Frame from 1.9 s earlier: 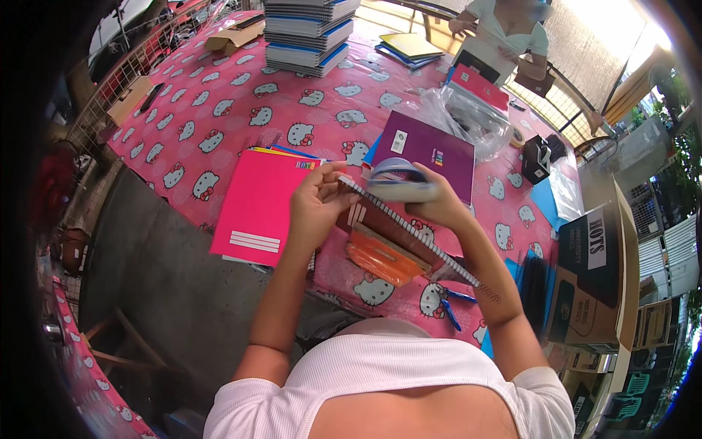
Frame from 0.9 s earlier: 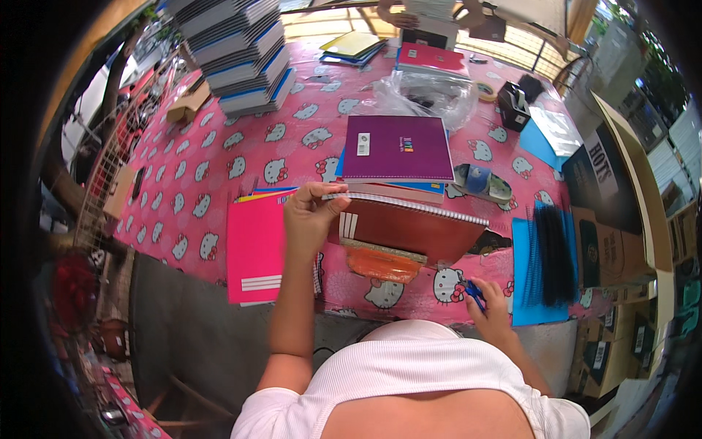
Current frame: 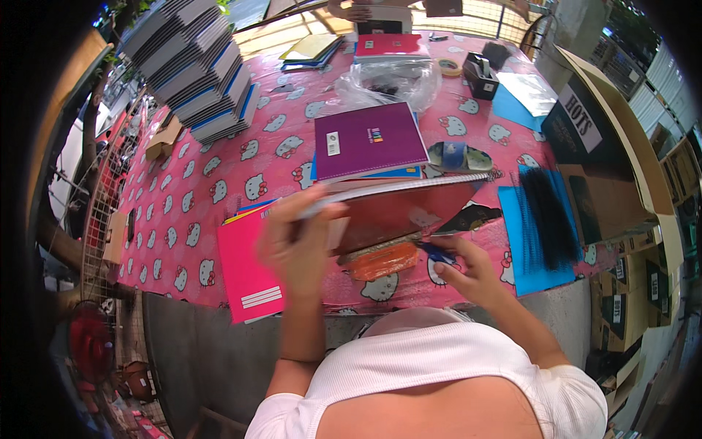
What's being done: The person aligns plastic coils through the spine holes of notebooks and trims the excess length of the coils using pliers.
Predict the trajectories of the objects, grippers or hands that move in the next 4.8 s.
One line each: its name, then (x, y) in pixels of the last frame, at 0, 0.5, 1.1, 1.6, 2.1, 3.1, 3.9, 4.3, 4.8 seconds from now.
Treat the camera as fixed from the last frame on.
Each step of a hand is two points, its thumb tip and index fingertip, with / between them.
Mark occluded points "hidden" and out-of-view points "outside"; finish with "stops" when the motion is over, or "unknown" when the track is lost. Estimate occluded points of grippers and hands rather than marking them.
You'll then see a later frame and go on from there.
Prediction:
blue-handled pliers: (435, 251) (467, 261) stops
brown notebook: (400, 213) (223, 271) (240, 263) (260, 275) stops
yellow-orange notebook: hidden hidden hidden hidden hidden (254, 180) (380, 226) (383, 232) (365, 237)
purple notebook: (369, 140) (369, 140) (370, 139) (371, 139) (371, 138) (385, 58) (386, 130) stops
left hand: (325, 203)/(316, 193) (209, 179)/(206, 163) (295, 211)/(284, 196) (317, 200)/(310, 191) (322, 188)/(316, 182) (187, 202)/(175, 204) (292, 238)/(268, 231) (353, 246)/(292, 220) (436, 229)/(432, 214)
right hand: (435, 267)/(429, 247) (358, 174)/(345, 160) (331, 176)/(317, 173) (329, 183)/(318, 179) (333, 180)/(320, 175) (380, 22)/(367, 10) (438, 219)/(434, 207) (430, 237)/(426, 225) (512, 180)/(521, 179)

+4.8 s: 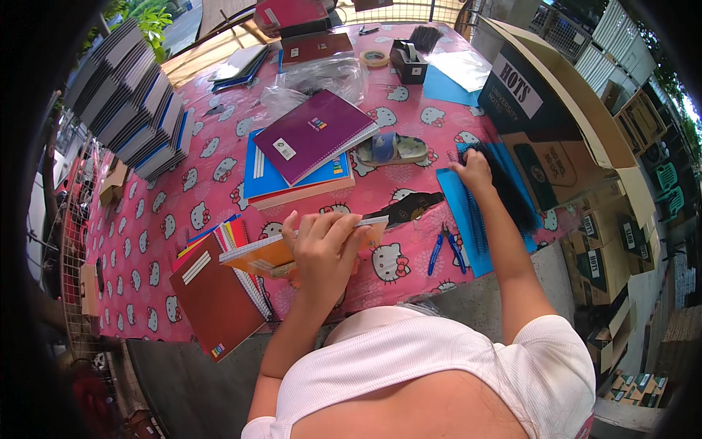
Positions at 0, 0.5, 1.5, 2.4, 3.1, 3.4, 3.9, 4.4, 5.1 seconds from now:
blue and grey slipper: (391, 149) (391, 149) (391, 149) (458, 163) (439, 197) (378, 223) (338, 208) (263, 249) (221, 237)
yellow-orange notebook: (294, 250) (290, 255) (300, 249) (300, 258) (302, 256) (313, 254) (307, 254) (315, 252) (308, 254)
black spiral coil: (461, 165) (441, 197) (412, 213) (397, 249) (397, 242) (388, 243) (358, 237) (359, 233) (322, 234)
left hand: (363, 229)/(357, 216) (364, 232)/(361, 221) (368, 226)/(357, 218) (376, 257)/(358, 247) (369, 253)/(355, 237) (341, 255)/(326, 240) (310, 255)/(293, 240) (303, 255)/(286, 241) (255, 251)/(238, 234)
right hand: (452, 161)/(462, 159) (432, 194)/(426, 181) (392, 222)/(389, 210) (398, 184)/(394, 167) (410, 227)/(398, 200) (400, 223)/(385, 197) (380, 212)/(361, 193) (350, 219)/(334, 197) (302, 207)/(284, 184)

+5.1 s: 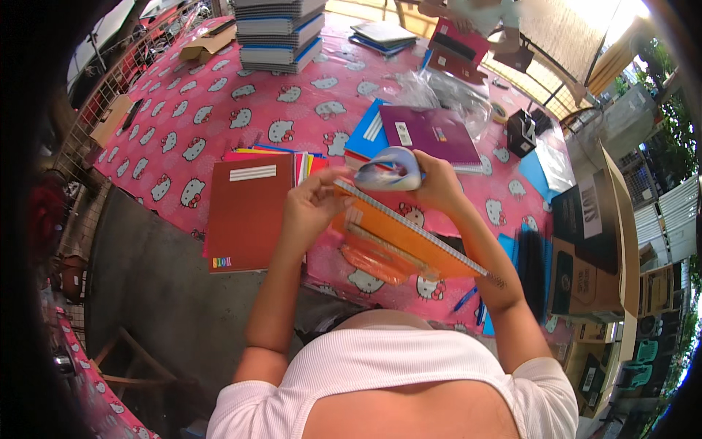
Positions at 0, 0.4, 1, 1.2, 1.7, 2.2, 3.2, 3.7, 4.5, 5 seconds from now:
blue and grey slipper: (388, 171) (486, 183) (518, 193) stops
blue-handled pliers: (473, 297) (473, 297) (480, 305) (490, 295) (478, 263) (465, 279) (467, 286) stops
yellow-orange notebook: (404, 236) (399, 237) (422, 235) (443, 235) (460, 235) (275, 151) (243, 212) stops
purple notebook: (430, 135) (430, 135) (430, 135) (430, 135) (430, 135) (430, 135) (407, 113) (410, 119) (411, 195) (361, 236)
black spiral coil: (415, 227) (413, 231) (439, 215) (460, 213) (474, 219) (204, 112) (200, 217) stops
left hand: (351, 200)/(346, 175) (349, 190)/(351, 177) (399, 196)/(392, 183) (434, 211)/(427, 198) (446, 226)/(449, 215) (189, 198)/(190, 199) (368, 139)/(342, 100) (381, 102)/(371, 89) (366, 179)/(356, 157) (421, 254)/(436, 214)
right hand: (403, 193)/(401, 165) (488, 209)/(500, 197) (458, 312)/(480, 296) (470, 305)/(488, 281) (451, 277)/(467, 247) (455, 285)/(463, 270) (463, 133)/(452, 116) (461, 134)/(472, 118) (454, 223)/(465, 201) (416, 274)/(425, 260)

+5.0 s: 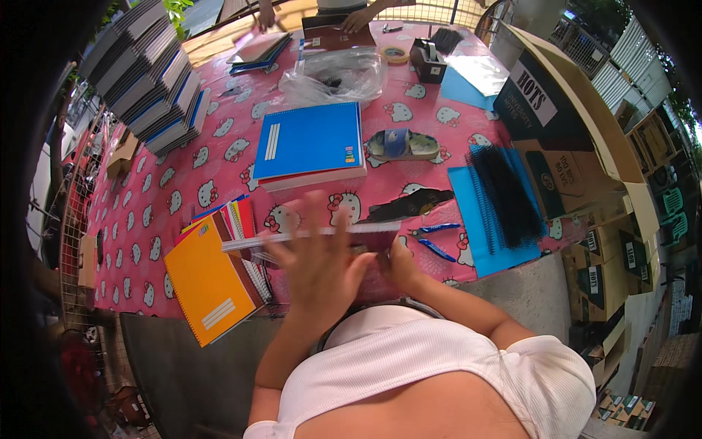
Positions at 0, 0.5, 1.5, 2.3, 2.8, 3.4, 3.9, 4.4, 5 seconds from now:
blue and grey slipper: (403, 145) (403, 145) (403, 145) (406, 143) (445, 204) (427, 174) (381, 188) (348, 200) (321, 173)
black spiral coil: hidden (459, 187) (426, 231) (424, 228) (418, 237) (392, 233) (377, 232) (367, 233) (342, 237)
left hand: (343, 245)/(319, 206) (383, 230)/(376, 218) (379, 233)/(370, 218) (376, 242)/(360, 227) (377, 248)/(358, 235) (348, 248)/(327, 234) (322, 246)/(299, 232) (307, 249)/(288, 238) (272, 249)/(245, 230)
right hand: (380, 253)/(382, 236) (454, 188)/(455, 176) (411, 230)/(403, 222) (418, 156)/(423, 132) (411, 213)/(401, 190) (385, 209)/(378, 182) (366, 215)/(352, 187) (359, 214)/(341, 186) (327, 210)/(305, 188)

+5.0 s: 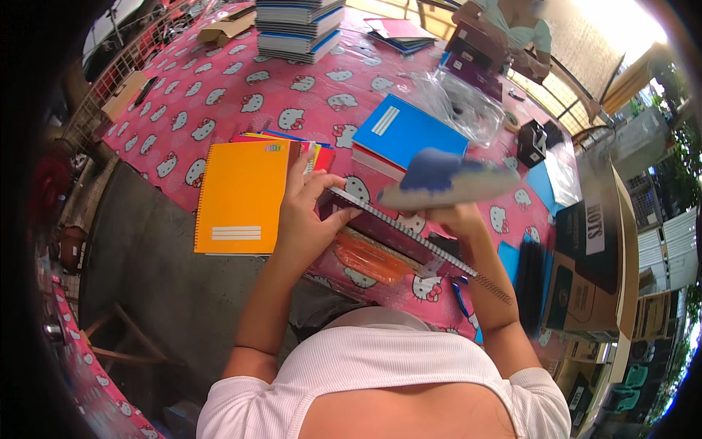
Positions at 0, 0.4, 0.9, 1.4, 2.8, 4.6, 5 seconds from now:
blue and grey slipper: (450, 182) (392, 166) (484, 196) stops
purple notebook: (395, 236) (390, 232) (391, 229) (431, 233) (262, 196) (282, 255) (266, 238)
orange notebook holder: (374, 258) (374, 258) (374, 258) (374, 258) (382, 244) (406, 243) (406, 243)
stack of multicolored spiral notebooks: (259, 192) (259, 192) (259, 192) (259, 192) (259, 192) (323, 253) (303, 244)
black spiral coil: (426, 243) (408, 228) (405, 229) (445, 215) (306, 201) hidden hidden
left hand: (351, 210)/(343, 178) (334, 199)/(327, 169) (327, 182)/(328, 170) (388, 195)/(381, 179) (287, 124)/(278, 101) (291, 219)/(327, 194) (253, 202)/(348, 153)
right hand: (412, 210)/(406, 180) (388, 192)/(383, 162) (480, 225)/(493, 215) (457, 298)/(473, 280) (389, 252)/(397, 220) (264, 290)/(339, 333) (243, 285)/(334, 324)

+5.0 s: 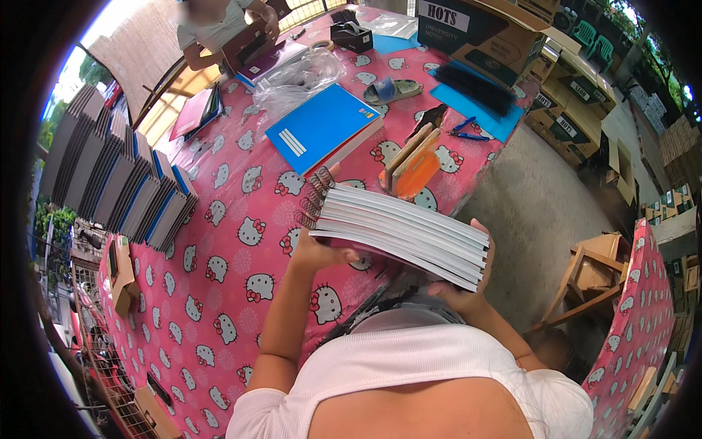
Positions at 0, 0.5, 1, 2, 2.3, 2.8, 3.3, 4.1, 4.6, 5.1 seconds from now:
purple notebook: (389, 260) (392, 253) (408, 242) (395, 243) (395, 249) (392, 248) (288, 275) (311, 238) stops
light blue notebook: (322, 127) (322, 127) (322, 127) (322, 127) (322, 127) (322, 127) (322, 127) (322, 127) (341, 108) (373, 129)
stack of multicolored spiral notebooks: (400, 233) (403, 225) (412, 217) (400, 217) (403, 220) (399, 217) (292, 276) (328, 215) stops
left hand: (355, 260)/(330, 170) (332, 210)/(330, 164) (331, 203)/(341, 169) (321, 195)/(337, 166) (360, 263)/(339, 183) (371, 262)/(362, 224) (273, 287)/(273, 282) (408, 190)/(371, 165) (397, 180)/(375, 158) (349, 155)/(322, 149)
right hand: (424, 298)/(478, 221) (428, 287)/(479, 216) (432, 285)/(473, 246) (425, 277)/(463, 229) (426, 282)/(452, 239) (422, 275)/(427, 247) (310, 255)/(318, 247) (371, 140)/(381, 140) (368, 89)/(371, 80) (427, 141)/(414, 120)

